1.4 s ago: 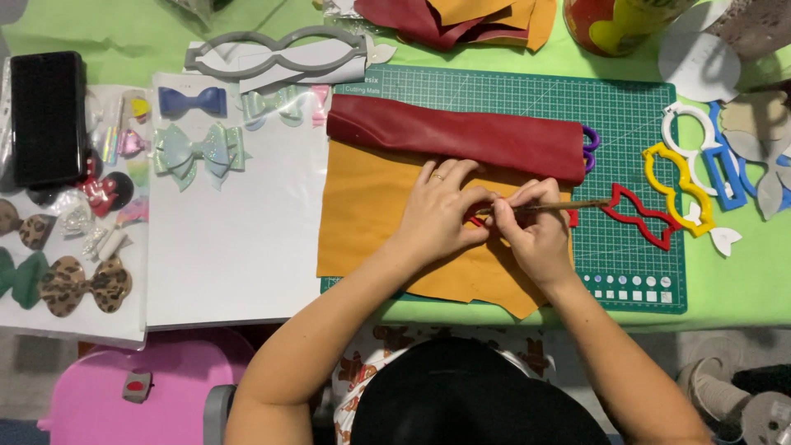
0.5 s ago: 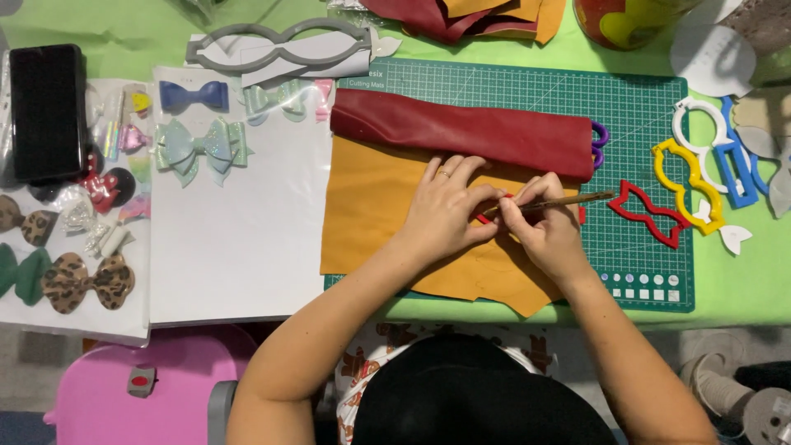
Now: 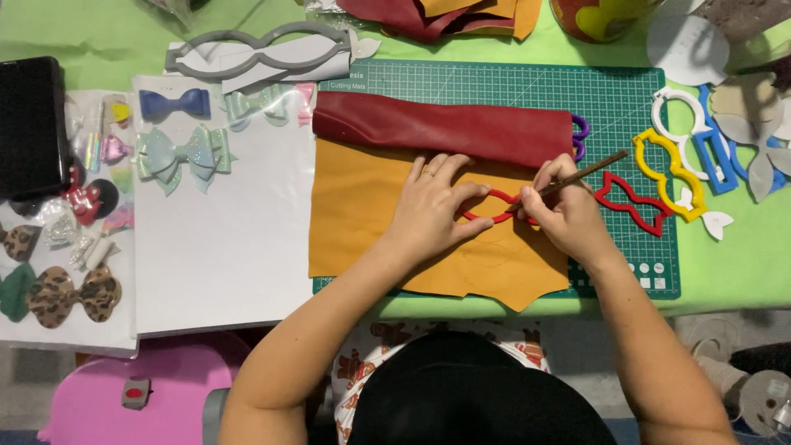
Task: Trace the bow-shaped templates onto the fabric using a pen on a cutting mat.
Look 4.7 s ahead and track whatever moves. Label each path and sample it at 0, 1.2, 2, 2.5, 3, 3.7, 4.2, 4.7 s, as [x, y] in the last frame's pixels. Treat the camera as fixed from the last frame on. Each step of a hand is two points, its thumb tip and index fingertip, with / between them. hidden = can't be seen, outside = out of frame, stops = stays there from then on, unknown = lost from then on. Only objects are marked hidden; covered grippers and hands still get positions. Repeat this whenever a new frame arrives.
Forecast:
gold and black pen: [566, 182] [614, 182] [613, 193] [575, 197] [580, 196] [533, 209] [522, 206] [556, 209]
right hand: [519, 190]/[535, 190] [568, 195]/[587, 197] [568, 190]/[584, 195] [534, 188]/[551, 193] [530, 190]/[545, 192] [489, 201]/[505, 202] [471, 206]/[485, 204] [511, 200]/[528, 203]

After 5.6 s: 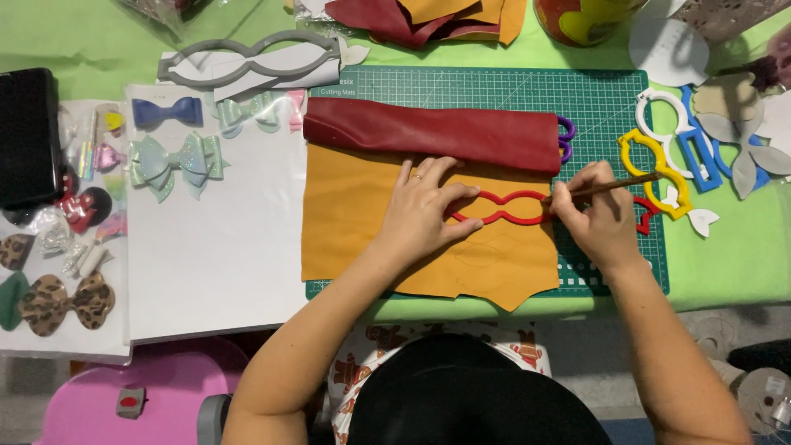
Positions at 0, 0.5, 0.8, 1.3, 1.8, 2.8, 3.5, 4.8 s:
gold and black pen: [602, 188] [610, 199] [608, 202] [583, 206] [565, 198] [513, 198] [608, 216] [592, 245]
red rounded bow template: [502, 208] [502, 207] [502, 206] [501, 205] [502, 207] [503, 210] [607, 153] [692, 137]
red notched bow-tail template: [624, 204] [624, 204] [624, 204] [624, 204] [624, 204] [624, 204] [624, 204] [541, 229]
left hand: [477, 225]/[474, 193] [478, 225]/[473, 193] [478, 224]/[473, 192] [478, 223]/[473, 191] [478, 225]/[473, 193] [465, 229]/[467, 198] [482, 272]/[471, 179] [416, 280]/[415, 225]
right hand: [558, 184]/[572, 189] [566, 193]/[580, 199] [564, 193]/[578, 199] [535, 203]/[552, 208] [521, 193]/[536, 196] [464, 211]/[480, 203] [597, 181]/[604, 137] [541, 242]/[559, 213]

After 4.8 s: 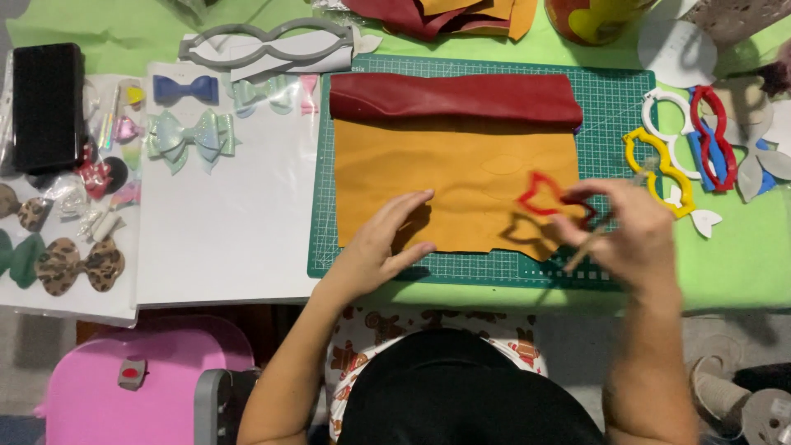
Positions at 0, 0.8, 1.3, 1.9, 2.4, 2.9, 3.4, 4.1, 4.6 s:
gold and black pen: [606, 222] [530, 223] [529, 212] [534, 215] [535, 211] [534, 211] [533, 210] [531, 212] [502, 197]
red notched bow-tail template: [556, 200] [454, 222] [450, 205] [454, 215] [455, 214] [452, 212] [453, 212] [450, 217] [449, 218]
mustard and dark red faux leather sheet: [456, 163] [456, 145] stops
left hand: [432, 245]/[433, 194] [439, 242]/[432, 217] [436, 230]/[420, 191] [432, 241]/[428, 205] [434, 243]/[428, 207] [433, 237]/[425, 203] [430, 235]/[426, 200] [437, 237]/[431, 206] [438, 235]/[431, 206]
right hand: [555, 220]/[573, 191] [486, 231]/[482, 214] [479, 225]/[482, 193] [483, 235]/[486, 206] [488, 233]/[488, 204] [484, 233]/[485, 203] [485, 229]/[486, 203] [485, 237]/[485, 206] [446, 211]/[465, 207]

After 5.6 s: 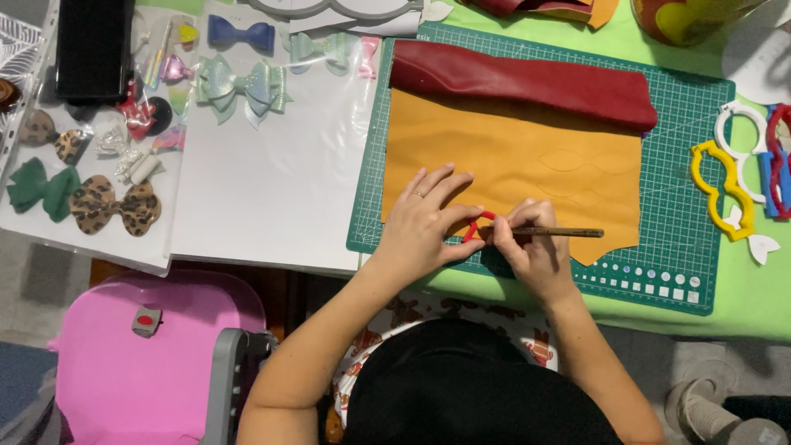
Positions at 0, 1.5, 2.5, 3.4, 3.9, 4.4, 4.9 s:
gold and black pen: [541, 231] [537, 237] [602, 231] [580, 235] [551, 241] [545, 228] [560, 217]
right hand: [493, 220]/[510, 225] [486, 220]/[503, 225] [555, 211]/[570, 222] [526, 222]/[542, 228] [498, 222]/[518, 227] [490, 228]/[506, 230] [510, 222]/[527, 225]

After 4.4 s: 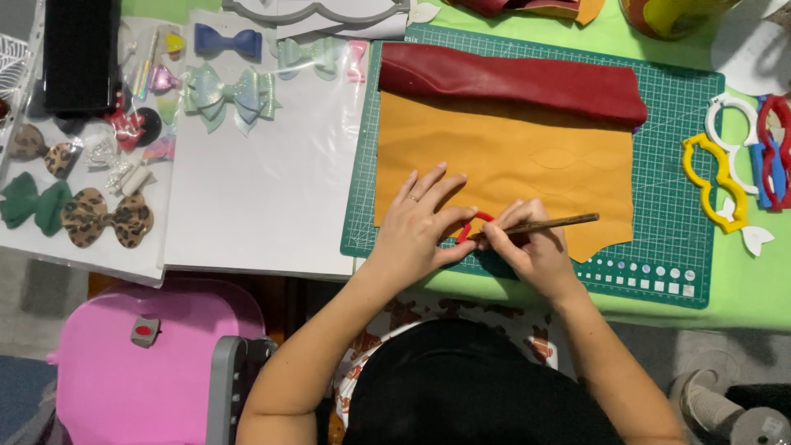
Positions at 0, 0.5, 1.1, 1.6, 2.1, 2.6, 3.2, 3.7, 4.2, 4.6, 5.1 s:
gold and black pen: [535, 226] [550, 215] [575, 221] [572, 227] [557, 214] [542, 218] [586, 242] [582, 251] [582, 255] [627, 246] [601, 215]
red notched bow-tail template: [497, 231] [496, 230] [496, 230] [497, 228] [495, 231] [495, 231] [498, 231] [498, 231] [498, 233] [499, 233] [503, 183]
left hand: [474, 244]/[473, 212] [476, 244]/[473, 212] [475, 245]/[473, 213] [477, 245]/[472, 213] [476, 246]/[474, 212] [473, 245]/[472, 213] [476, 247]/[473, 214] [479, 247]/[474, 214] [478, 249]/[473, 217] [477, 248]/[474, 216] [480, 204]/[475, 167]
right hand: [480, 228]/[496, 229] [501, 221]/[517, 224] [523, 226]/[539, 230] [521, 230]/[536, 231] [504, 219]/[520, 222] [491, 225]/[502, 226] [545, 219]/[559, 226] [539, 229]/[553, 237] [541, 234]/[553, 242] [583, 214]/[596, 217] [558, 200]/[559, 173]

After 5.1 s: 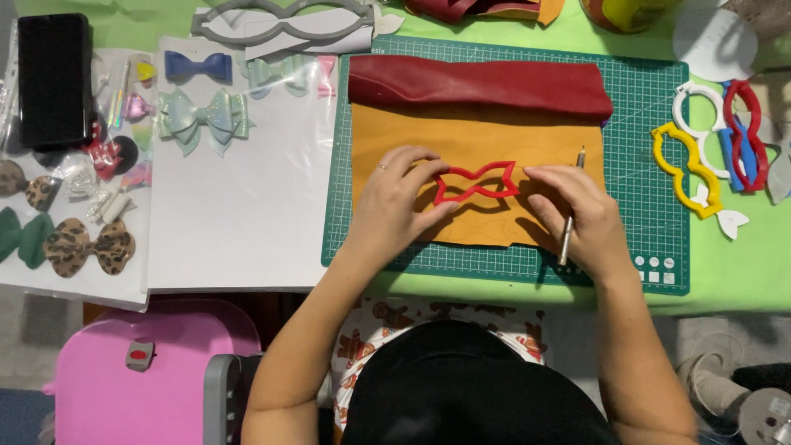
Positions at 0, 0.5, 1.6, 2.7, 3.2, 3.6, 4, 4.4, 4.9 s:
gold and black pen: [572, 208] [553, 206] [554, 206] [532, 174] [513, 196] [517, 203] [518, 202] [517, 191] [514, 196]
red notched bow-tail template: [476, 183] [477, 210] stops
left hand: [456, 205]/[447, 169] [456, 232]/[451, 194] [448, 222]/[450, 189] [460, 220]/[454, 188] stops
right hand: [530, 195]/[529, 169] [499, 228]/[507, 192] [501, 223]/[506, 191] [485, 188]/[511, 179] [461, 192]/[480, 193] [466, 198]/[484, 200] [468, 202]/[488, 203] [465, 195]/[486, 195] [463, 194]/[481, 192]

